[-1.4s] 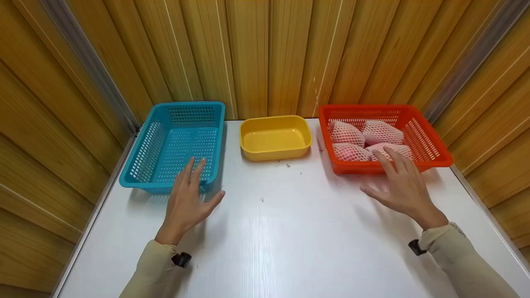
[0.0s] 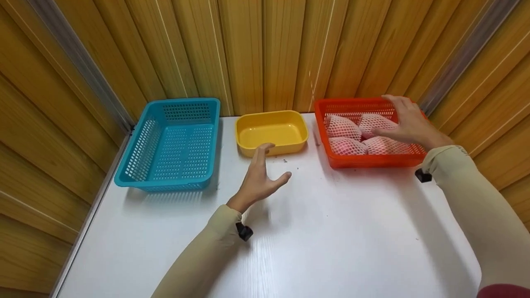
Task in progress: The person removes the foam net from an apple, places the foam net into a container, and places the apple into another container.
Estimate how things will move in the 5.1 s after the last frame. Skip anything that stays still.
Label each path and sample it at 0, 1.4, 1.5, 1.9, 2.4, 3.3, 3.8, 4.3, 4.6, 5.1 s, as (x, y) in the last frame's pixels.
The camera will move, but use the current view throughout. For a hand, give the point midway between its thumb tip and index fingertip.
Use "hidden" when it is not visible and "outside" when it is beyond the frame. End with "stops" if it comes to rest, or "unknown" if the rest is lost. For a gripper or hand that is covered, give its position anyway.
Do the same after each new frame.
red apple: (374, 125) (374, 125) (374, 125) (374, 125) (374, 125) (370, 125) (371, 125) (373, 120) (375, 115) (378, 108)
white foam net: (377, 125) (377, 125) (377, 125) (377, 125) (377, 125) (369, 124) (370, 124) (373, 120) (375, 116) (377, 109)
left hand: (287, 162) (329, 146) (332, 146) (338, 146) stops
right hand: (382, 117) (377, 109) (376, 111) (372, 119) (370, 123) (371, 125) (370, 126) (374, 120) (376, 116) (379, 108)

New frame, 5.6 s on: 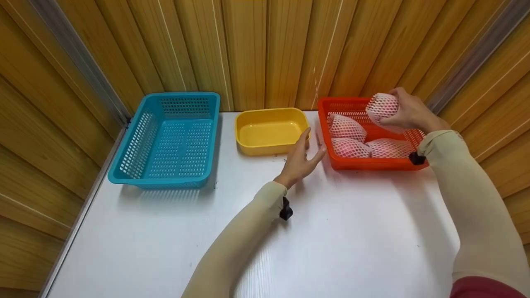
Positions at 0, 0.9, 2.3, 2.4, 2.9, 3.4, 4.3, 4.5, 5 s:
red apple: (384, 108) (380, 112) (361, 125) (357, 126) (342, 132) (327, 137) (298, 150) (294, 153) (285, 161)
white foam net: (384, 109) (380, 112) (360, 125) (356, 126) (340, 132) (325, 137) (296, 150) (292, 153) (284, 161)
left hand: (323, 141) (278, 148) (257, 162) (256, 163) (252, 166) (247, 167) (244, 169) stops
right hand: (387, 110) (382, 116) (362, 129) (358, 130) (342, 136) (327, 141) (299, 155) (295, 157) (285, 164)

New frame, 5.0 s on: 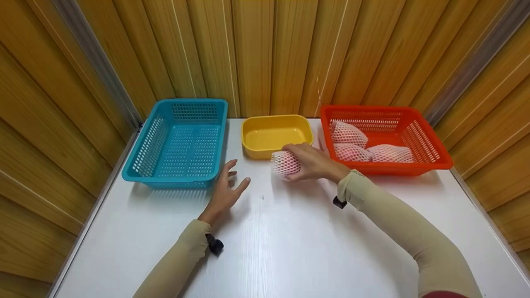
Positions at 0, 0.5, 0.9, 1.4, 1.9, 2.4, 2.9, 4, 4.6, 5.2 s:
left hand: (247, 171) (246, 172) (246, 172) (246, 172) (252, 174) (258, 174) (264, 174) (276, 170) (284, 171) (284, 170)
right hand: (288, 167) (282, 172) (281, 174) (280, 173) (282, 173) (284, 171) (295, 170) (310, 177) (315, 180) (317, 181)

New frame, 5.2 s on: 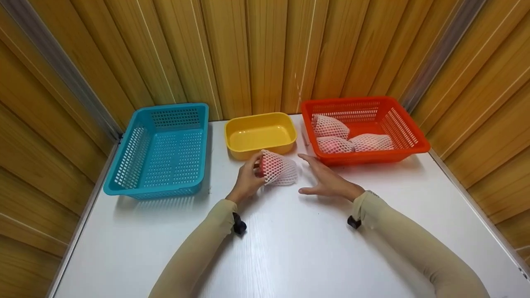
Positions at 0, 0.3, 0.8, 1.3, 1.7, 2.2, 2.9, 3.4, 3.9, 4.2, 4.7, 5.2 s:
red apple: (271, 167) (270, 167) (270, 168) (270, 168) (270, 168) (269, 168) (261, 171) (249, 176) (243, 181) stops
white foam net: (278, 169) (279, 169) (278, 168) (278, 168) (278, 168) (276, 169) (272, 169) (271, 167) (267, 154) (263, 148) (254, 136) (257, 119)
left hand: (270, 168) (270, 169) (271, 170) (272, 170) (272, 171) (270, 172) (267, 174) (257, 178) (248, 183) stops
right hand: (303, 175) (302, 174) (296, 172) (292, 170) (288, 170) (286, 169) (288, 168) (287, 164) (281, 149) (276, 143) (270, 135) (272, 122)

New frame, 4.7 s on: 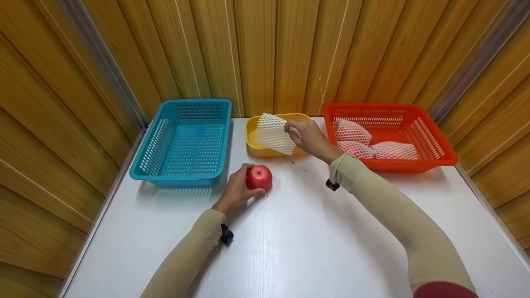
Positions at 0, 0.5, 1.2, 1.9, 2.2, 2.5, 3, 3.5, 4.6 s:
red apple: (259, 178) (260, 178) (260, 178) (260, 178) (260, 178) (260, 178) (259, 178) (261, 178) (248, 158)
white foam net: (274, 134) (278, 118) (285, 123) (288, 130) (290, 130) (294, 130) stops
left hand: (265, 181) (265, 180) (265, 180) (266, 180) (265, 181) (265, 180) (266, 179) (270, 182) (258, 163)
right hand: (290, 135) (294, 122) (297, 125) (300, 139) (300, 138) (296, 137) (295, 136) (293, 134) unknown

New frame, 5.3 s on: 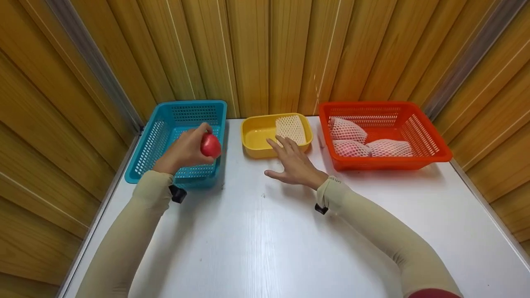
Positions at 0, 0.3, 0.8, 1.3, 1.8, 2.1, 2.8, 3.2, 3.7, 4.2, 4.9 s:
red apple: (210, 146) (199, 147) (196, 151) (194, 150) (197, 153) (197, 156) (199, 158) stops
left hand: (218, 150) (209, 149) (206, 154) (204, 152) (207, 154) (206, 156) (210, 156) (211, 155) (212, 157) (213, 156) (210, 144)
right hand: (270, 159) (270, 159) (268, 164) (266, 172) (267, 176) (253, 173) (224, 166) (214, 165) (213, 166) unknown

